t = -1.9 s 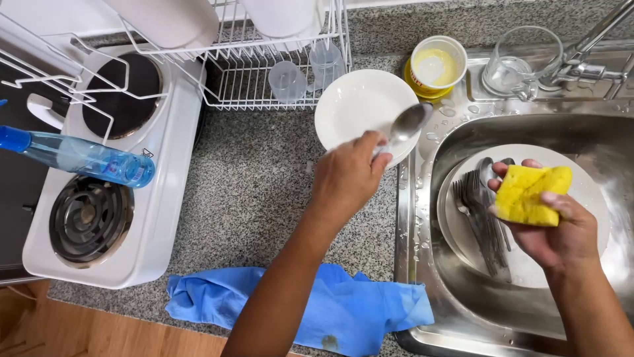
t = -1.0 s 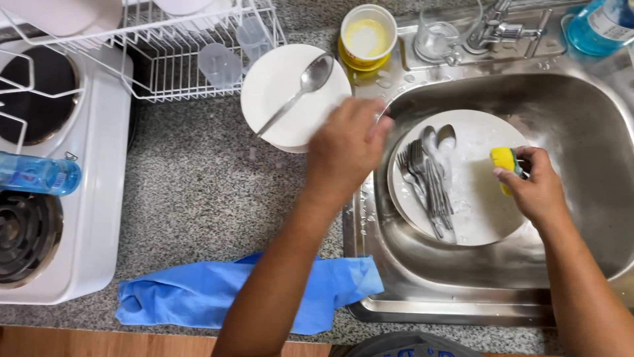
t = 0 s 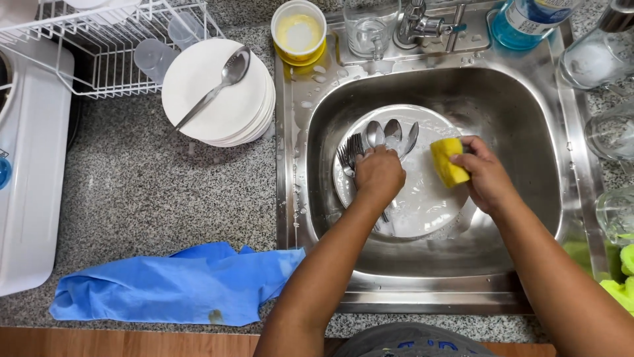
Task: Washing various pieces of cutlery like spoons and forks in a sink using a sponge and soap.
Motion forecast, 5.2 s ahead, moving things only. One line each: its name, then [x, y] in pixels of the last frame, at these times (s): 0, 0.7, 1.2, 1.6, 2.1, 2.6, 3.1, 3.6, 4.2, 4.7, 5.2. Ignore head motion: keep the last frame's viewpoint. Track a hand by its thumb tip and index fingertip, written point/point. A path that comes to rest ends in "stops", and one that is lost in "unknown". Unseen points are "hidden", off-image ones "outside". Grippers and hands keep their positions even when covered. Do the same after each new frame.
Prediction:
yellow and green sponge: [449, 162] [457, 148] [461, 144] [462, 145] [481, 131] [411, 160] [405, 168] [426, 172] [395, 167] [418, 155] [403, 183]
steel spoon: [404, 151] [414, 162] [415, 173] [415, 173] [413, 159] [402, 181] [396, 187] [401, 183] [391, 181] [398, 162] [386, 169]
left hand: [397, 167]/[391, 160] [399, 175]/[398, 163] [393, 185]/[400, 183] [415, 191]/[414, 185] [417, 167]/[417, 153] [404, 186]/[405, 172] [394, 197]/[401, 187] [400, 185]/[398, 185] [386, 185]/[390, 176] [404, 173]/[407, 167] [385, 161]/[390, 166]
right hand: [454, 159]/[453, 144] [465, 145]/[461, 131] [468, 142]/[468, 127] [470, 142]/[470, 126] [488, 146]/[505, 114] [416, 169]/[416, 165] [412, 177]/[410, 178] [433, 164]/[423, 147] [407, 172]/[403, 159] [401, 173]/[403, 155] [395, 211]/[396, 201]

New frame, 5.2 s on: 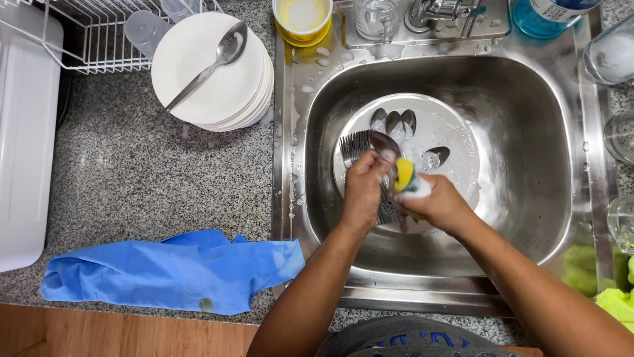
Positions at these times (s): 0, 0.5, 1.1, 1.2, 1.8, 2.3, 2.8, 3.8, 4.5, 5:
yellow and green sponge: [406, 177] [410, 168] [416, 143] [411, 153] [427, 174] [407, 134] [406, 131] [347, 169] [456, 144] [489, 182]
steel spoon: [388, 161] [395, 168] [393, 189] [400, 192] [409, 189] [391, 193] [366, 176] [195, 49] [189, 62] [189, 62]
left hand: [388, 152]/[393, 158] [392, 171]/[398, 165] [394, 183]/[393, 170] [400, 186]/[402, 173] [408, 193]/[403, 188] [386, 199]/[392, 193] [357, 185]/[363, 172] [185, 51]/[181, 40] [367, 154]/[367, 141] [411, 174]/[410, 166]
right hand: [396, 205]/[397, 195] [404, 168]/[406, 124] [407, 156]/[419, 107] [398, 173]/[407, 124] [445, 151]/[402, 141] [408, 145]/[412, 127] [406, 122]/[419, 115] [357, 160]/[356, 157] [492, 138]/[469, 115] [511, 177]/[504, 161]

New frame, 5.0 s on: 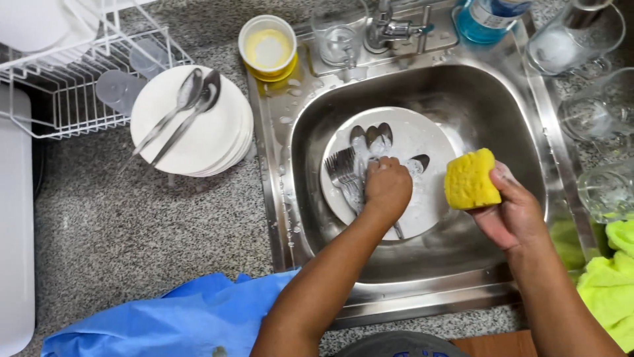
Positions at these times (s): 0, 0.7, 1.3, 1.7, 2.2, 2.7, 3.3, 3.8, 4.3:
yellow and green sponge: [472, 179] [456, 165] [399, 163] [412, 165] [386, 171] [395, 157] [400, 164] [405, 170] [393, 183]
steel spoon: [412, 168] [404, 172] [389, 191] [373, 186] [378, 210] [382, 207] [381, 189] [383, 186] [374, 190]
left hand: [398, 182]/[396, 174] [407, 178]/[409, 182] [387, 203]/[391, 199] [375, 199]/[364, 179] [377, 197]/[382, 184] [380, 199]/[382, 189] [383, 196]/[385, 190] [386, 192]/[382, 186] [379, 197]/[384, 190]
right hand: [491, 172]/[481, 158] [453, 176]/[458, 146] [401, 178]/[400, 164] [420, 158]/[413, 156] [391, 181]/[391, 178] [398, 165]/[400, 162] [402, 173]/[410, 158] [411, 152]/[397, 156] [393, 208]/[390, 163]

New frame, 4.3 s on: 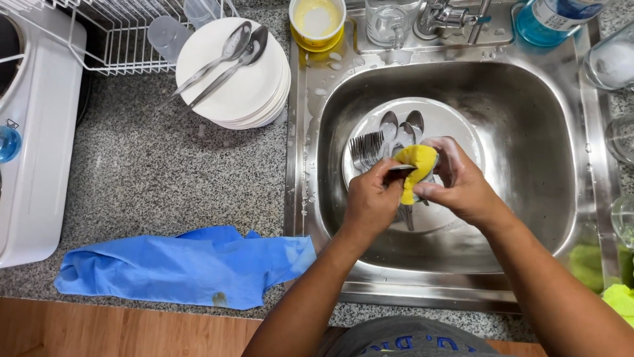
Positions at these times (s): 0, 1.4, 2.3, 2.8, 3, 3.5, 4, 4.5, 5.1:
yellow and green sponge: [418, 169] [372, 113] [460, 155] [447, 189] [447, 177] [448, 160] [416, 175] [429, 156] [448, 172]
steel spoon: [398, 171] [220, 45] [218, 64] stops
steel spoon: hidden hidden hidden [386, 145] [389, 151] [400, 167] [405, 198] [409, 192] [416, 185]
left hand: [402, 177]/[409, 171] [209, 43]/[212, 26] [392, 177]/[386, 168] [387, 170]/[377, 145] [393, 173]/[382, 158] [397, 190]/[398, 183] [401, 209]/[410, 197] [398, 210]/[411, 203] [409, 198]/[417, 207]
right hand: [413, 193]/[419, 148] [371, 124]/[382, 90] [455, 160]/[478, 143] [440, 198]/[454, 180] [441, 196]/[456, 175] [443, 174]/[453, 154] [422, 188]/[421, 181] [429, 162]/[435, 162] [442, 178]/[430, 148]

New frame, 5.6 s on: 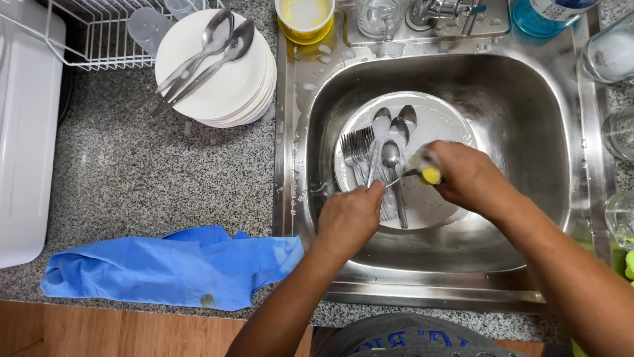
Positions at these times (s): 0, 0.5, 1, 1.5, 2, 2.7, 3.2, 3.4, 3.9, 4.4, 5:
yellow and green sponge: [428, 170] [406, 156] [444, 120] [411, 150] [390, 196] [425, 128] [393, 144] [371, 154] [359, 122] [359, 136] [440, 130]
steel spoon: [394, 181] [387, 168] [399, 155] [407, 131] [376, 152] [386, 186] [366, 179] [359, 176] [329, 160] [229, 78] [217, 82]
left hand: [378, 199]/[377, 200] [378, 182]/[380, 181] [384, 176]/[390, 179] [391, 186]/[390, 193] [376, 150]/[382, 150] [384, 190]/[389, 182] [361, 177]/[365, 180] [347, 179]/[353, 181] [305, 171]/[316, 166] [202, 79]/[212, 73] [345, 148]/[342, 133]
right hand: [430, 181]/[426, 157] [405, 178]/[406, 143] [423, 133]/[440, 112] [387, 162]/[400, 142] [376, 220]/[379, 192] [405, 148]/[432, 101] [401, 138]/[378, 128] [384, 144]/[361, 131] [359, 137]/[363, 100] [360, 141]/[368, 120] [457, 127]/[461, 112]

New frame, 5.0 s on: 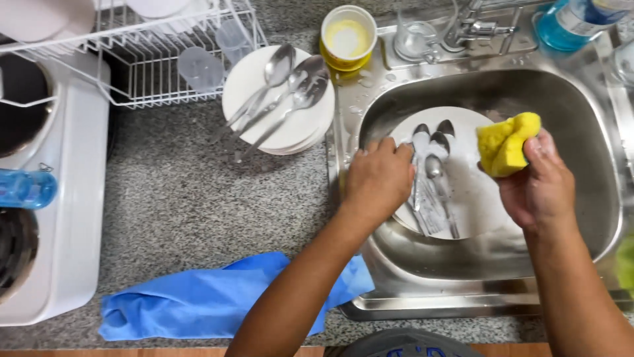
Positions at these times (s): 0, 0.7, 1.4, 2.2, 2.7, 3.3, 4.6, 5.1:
yellow and green sponge: [507, 144] [508, 183] [511, 178] [461, 182] [472, 163] [478, 155] [467, 163] [460, 174]
steel spoon: [439, 159] [438, 166] [444, 178] [447, 197] [449, 203] [445, 200] [445, 170] [452, 176]
left hand: [414, 167]/[406, 152] [453, 185]/[434, 182] [447, 187]/[443, 187] [462, 198]/[451, 177] [447, 199]/[448, 185] [444, 202]/[447, 187] [454, 178]/[453, 172] [459, 178]/[455, 172]
right hand: [528, 140]/[526, 126] [519, 181]/[514, 165] [512, 179]/[508, 153] [466, 195]/[463, 184] [478, 176]/[479, 168] [480, 163]/[483, 163] [473, 176]/[458, 157] [452, 193]/[446, 180]

